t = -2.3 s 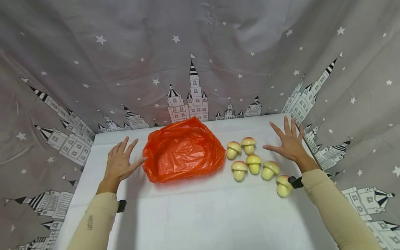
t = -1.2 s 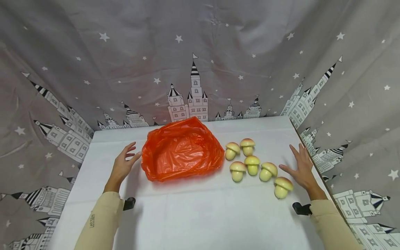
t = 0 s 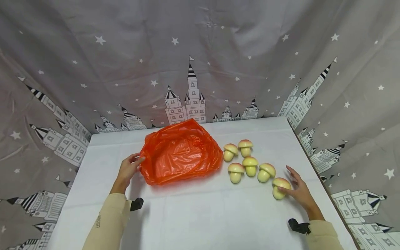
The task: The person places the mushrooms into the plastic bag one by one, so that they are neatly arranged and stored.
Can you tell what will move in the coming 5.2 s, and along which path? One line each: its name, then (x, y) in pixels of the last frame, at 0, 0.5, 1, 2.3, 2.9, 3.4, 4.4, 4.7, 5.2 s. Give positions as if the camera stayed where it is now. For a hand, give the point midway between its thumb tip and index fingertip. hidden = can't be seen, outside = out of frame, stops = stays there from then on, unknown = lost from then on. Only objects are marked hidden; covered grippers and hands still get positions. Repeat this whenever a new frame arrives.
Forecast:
yellow toy mushroom: (281, 188) (281, 188) (282, 188) (284, 182) (277, 169) (252, 154) (219, 141) (209, 141) (194, 138)
right hand: (275, 176) (274, 183) (275, 184) (279, 177) (271, 165) (248, 150) (213, 137) (204, 136) (189, 134)

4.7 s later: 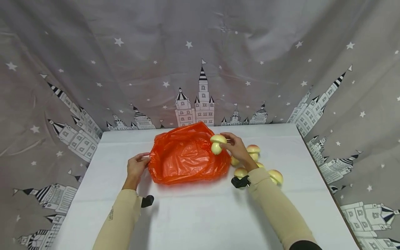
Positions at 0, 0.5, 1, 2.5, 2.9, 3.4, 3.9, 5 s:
yellow toy mushroom: (217, 144) (203, 141) (190, 141) (178, 150) stops
right hand: (213, 139) (197, 136) (183, 137) (172, 145) (172, 146) (174, 144) (182, 145) (219, 142)

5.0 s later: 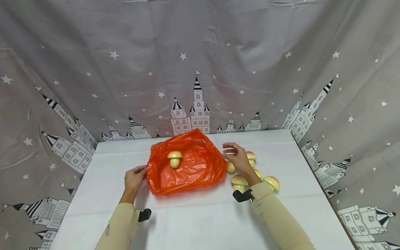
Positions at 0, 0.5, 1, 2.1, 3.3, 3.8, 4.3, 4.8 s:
yellow toy mushroom: (251, 158) (251, 158) (251, 158) (248, 159) (246, 152) (243, 151) (237, 151) (228, 151)
right hand: (215, 149) (232, 150) (238, 150) (240, 154) (238, 147) (236, 145) (232, 146) (222, 146)

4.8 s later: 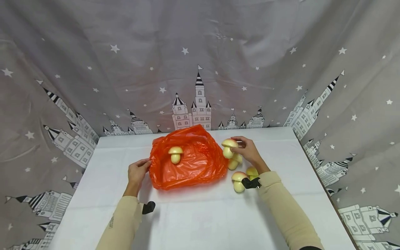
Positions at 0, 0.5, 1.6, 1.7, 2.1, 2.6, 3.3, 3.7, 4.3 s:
yellow toy mushroom: (229, 148) (217, 148) (195, 148) (195, 148) (192, 149) (189, 150) (187, 153) stops
right hand: (223, 143) (211, 142) (188, 143) (187, 143) (184, 144) (182, 145) (181, 149) (181, 149) (183, 142)

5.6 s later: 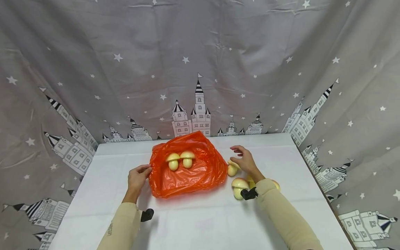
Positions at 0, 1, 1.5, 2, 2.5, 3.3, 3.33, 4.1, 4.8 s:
yellow toy mushroom: (233, 167) (233, 167) (234, 166) (233, 162) (233, 157) (225, 151) (224, 151) (207, 151) (197, 152)
right hand: (223, 153) (225, 162) (226, 160) (225, 156) (225, 151) (218, 145) (217, 145) (201, 145) (190, 147)

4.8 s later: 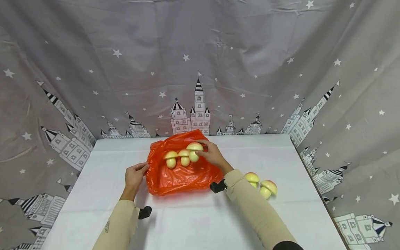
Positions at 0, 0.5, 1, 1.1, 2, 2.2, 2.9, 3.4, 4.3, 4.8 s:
right hand: (188, 146) (189, 147) (192, 149) (193, 150) (192, 152) (191, 153) (202, 155) (221, 162) (237, 171) (240, 177)

